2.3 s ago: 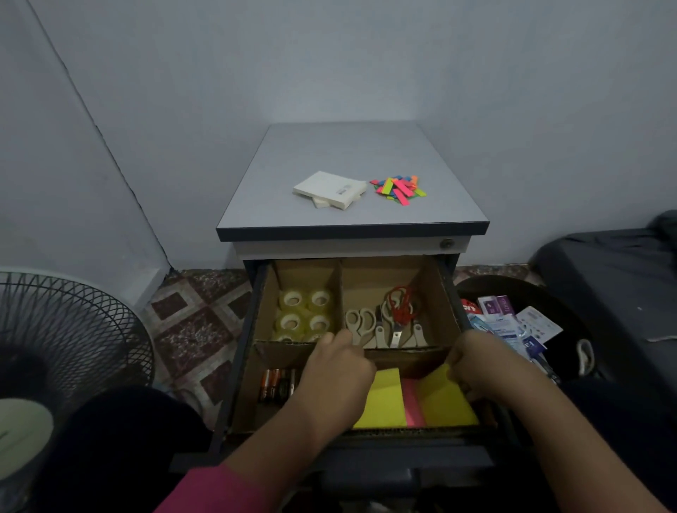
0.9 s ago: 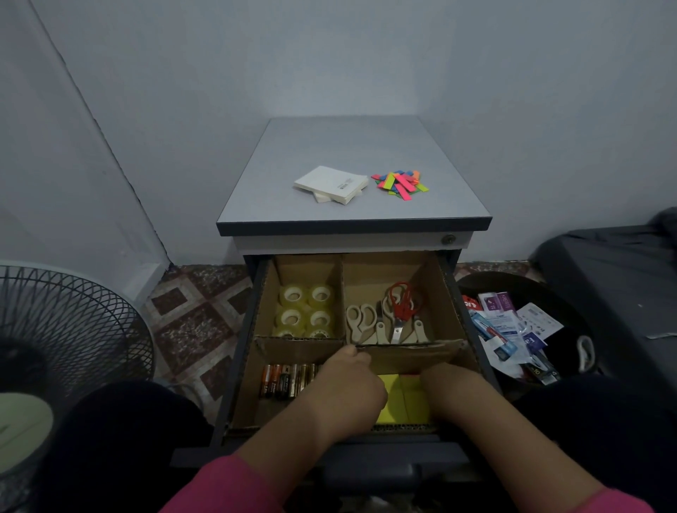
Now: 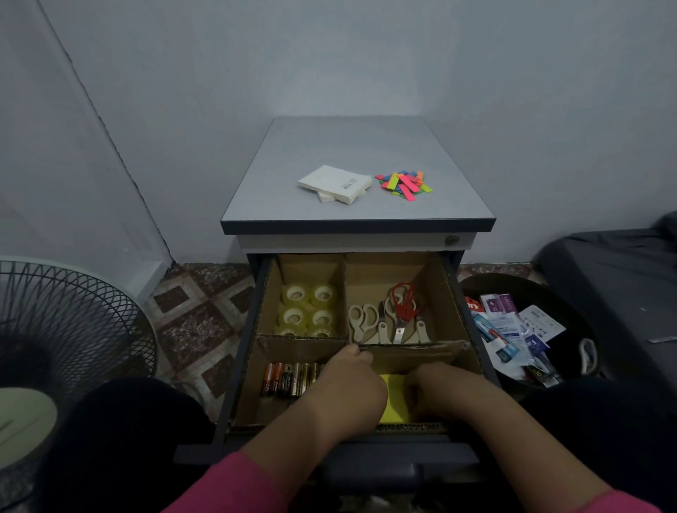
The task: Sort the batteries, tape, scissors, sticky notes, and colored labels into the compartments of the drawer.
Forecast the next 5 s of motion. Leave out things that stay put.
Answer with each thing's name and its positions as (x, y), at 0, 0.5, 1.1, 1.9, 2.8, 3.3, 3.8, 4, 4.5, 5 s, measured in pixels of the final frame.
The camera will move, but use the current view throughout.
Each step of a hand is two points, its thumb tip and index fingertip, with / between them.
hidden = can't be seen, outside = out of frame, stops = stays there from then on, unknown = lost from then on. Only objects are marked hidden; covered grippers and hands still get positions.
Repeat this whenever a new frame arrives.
yellow sticky note pad: (407, 402) (432, 401) (432, 401) (432, 401) (432, 401) (432, 401) (432, 401) hidden hidden hidden
thick stack of white notes with printed logo: (336, 182) (336, 182) (336, 182) (300, 177) (284, 172) (308, 179) (354, 304) (353, 308) (357, 317) (361, 320)
thin white note pad: (327, 198) (327, 198) (327, 198) (335, 184) (329, 201) (348, 218) (417, 360) (437, 388) (430, 396) (418, 396)
left hand: (363, 385)/(359, 393) (386, 346)/(398, 352) (292, 184)/(291, 195) (258, 165)/(262, 165) (244, 168)/(249, 163) (283, 181)/(270, 169) (344, 314)/(335, 277) (344, 320)/(333, 283) (348, 327)/(340, 287) (346, 323)/(342, 293)
right hand: (414, 410)/(407, 402) (402, 360)/(403, 366) (371, 193)/(370, 205) (339, 169)/(357, 180) (333, 199)/(326, 161) (333, 214)/(352, 184) (430, 338)/(415, 333) (448, 368)/(440, 360) (442, 385)/(445, 369) (439, 401)/(436, 389)

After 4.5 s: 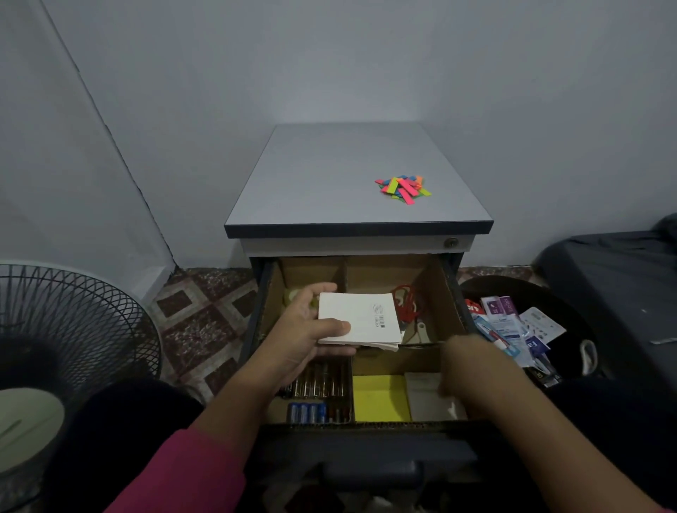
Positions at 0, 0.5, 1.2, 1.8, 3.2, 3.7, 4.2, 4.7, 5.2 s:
thick stack of white notes with printed logo: (359, 318) (362, 321) (399, 391) (389, 396) (390, 398) (390, 398) (390, 398) hidden hidden
thin white note pad: (432, 398) (419, 398) (433, 401) (444, 404) (444, 404) (444, 404) (444, 404) hidden hidden
pile of neon colored labels: (403, 188) (403, 188) (403, 188) (403, 188) (403, 188) (403, 188) (374, 180) (350, 173) (345, 172)
left hand: (350, 328)/(341, 289) (347, 324)/(344, 295) (377, 366)/(383, 355) (354, 320)/(360, 322) (364, 318)/(373, 315) (335, 200)/(317, 186) (336, 182)/(320, 173) (340, 169)/(333, 176) (331, 156)/(331, 167)
right hand: (442, 385)/(446, 370) (440, 402)/(437, 390) (444, 404)/(427, 386) (420, 403)/(423, 395) (402, 358)/(410, 362) (410, 207)/(436, 191) (364, 185)/(392, 170) (344, 177)/(355, 183) (366, 169)/(357, 165)

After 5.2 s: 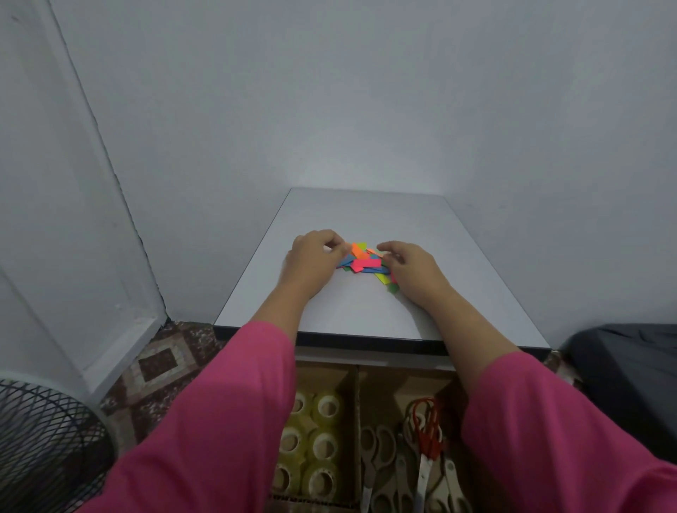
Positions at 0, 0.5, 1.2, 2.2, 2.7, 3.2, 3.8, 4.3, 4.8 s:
left hand: (350, 242)/(348, 254) (325, 251)/(332, 248) (335, 246)/(334, 253) (350, 247)/(340, 249) (350, 254)/(346, 248) (338, 240)/(340, 242) (326, 236)/(335, 238) (331, 240)/(340, 242) (363, 284)/(365, 281)
right hand: (388, 256)/(377, 249) (384, 256)/(378, 256) (382, 257)/(379, 257) (377, 267)/(376, 274) (385, 261)/(379, 261) (382, 252)/(382, 253) (386, 256)/(385, 259) (388, 252)/(386, 259) (386, 259)/(385, 266)

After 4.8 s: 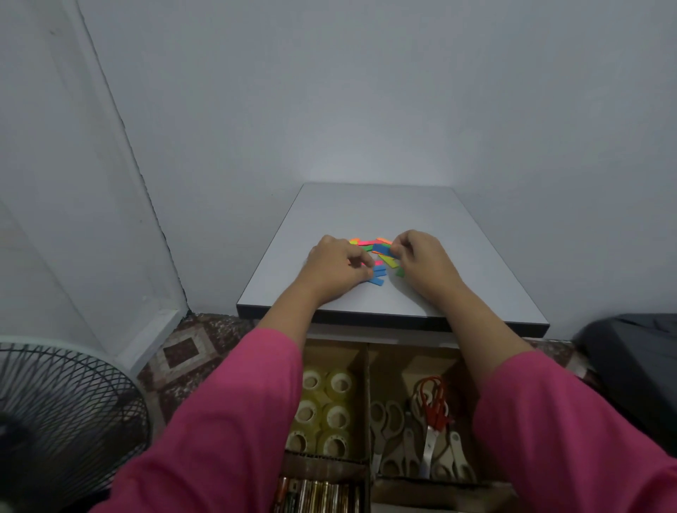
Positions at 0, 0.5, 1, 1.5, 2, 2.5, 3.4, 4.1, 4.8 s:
small bunch of blue labels: (377, 276) (371, 281) (373, 281) (395, 441) (400, 447) outside outside outside outside
blue label strip: (383, 250) (392, 266) (401, 284) outside outside hidden hidden hidden hidden
left hand: (372, 268)/(374, 266) (369, 276)/(366, 265) (369, 281)/(369, 272) (392, 446)/(395, 433) (395, 446)/(400, 437) outside outside (392, 460)/(400, 463) (396, 461)/(403, 467)
right hand: (394, 244)/(393, 251) (401, 256)/(400, 261) (409, 272)/(405, 277) (490, 488)/(485, 497) outside (537, 509)/(528, 511) (526, 492)/(516, 493) outside outside

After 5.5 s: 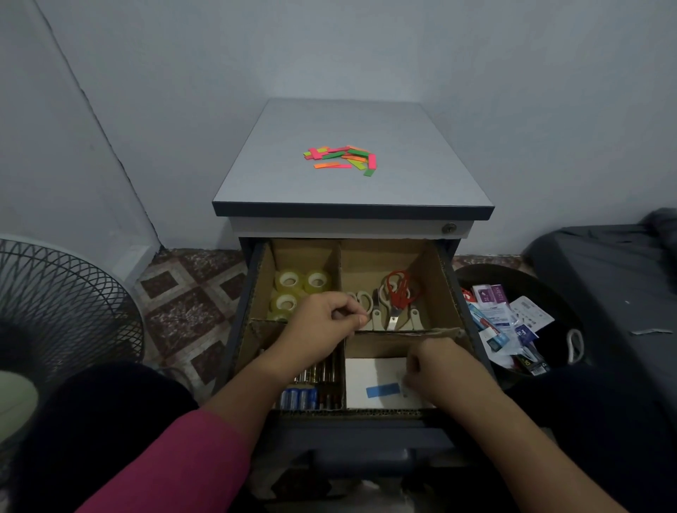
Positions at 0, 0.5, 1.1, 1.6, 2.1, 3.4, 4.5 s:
small bunch of blue labels: hidden hidden (443, 378) (443, 378) (429, 394) hidden (431, 395)
blue label strip: (383, 390) (372, 380) (351, 367) (350, 368) (349, 374) stops
right hand: (403, 371)/(409, 375) (374, 380)/(388, 373) (355, 374)/(356, 368) (356, 374)/(358, 368) (431, 363)/(428, 360) (365, 374)/(365, 359) (429, 376)/(430, 362)

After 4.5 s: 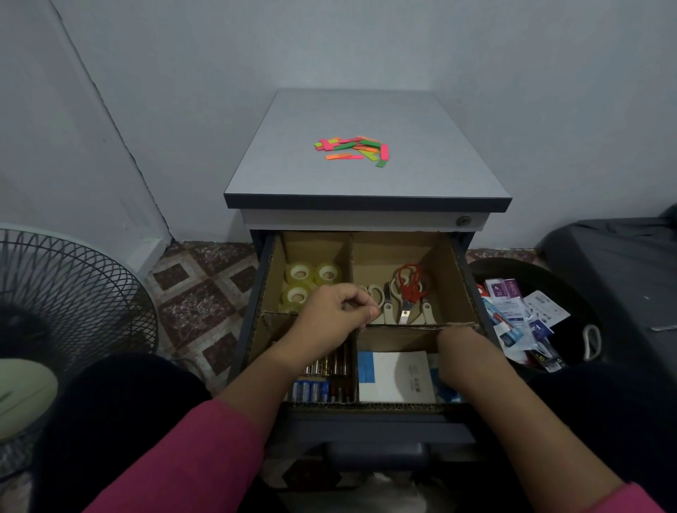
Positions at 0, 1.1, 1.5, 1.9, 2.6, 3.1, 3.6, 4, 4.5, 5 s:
blue label strip: hidden hidden hidden hidden (421, 370) (401, 375) (381, 369) stops
right hand: (442, 370)/(443, 356) (435, 378)/(435, 364) (438, 365)/(441, 363) (444, 372)/(442, 363) (425, 376)/(428, 372) (410, 378)/(395, 354) (388, 365)/(380, 353) (386, 363)/(379, 353) (407, 358)/(402, 354) (438, 368)/(437, 363)

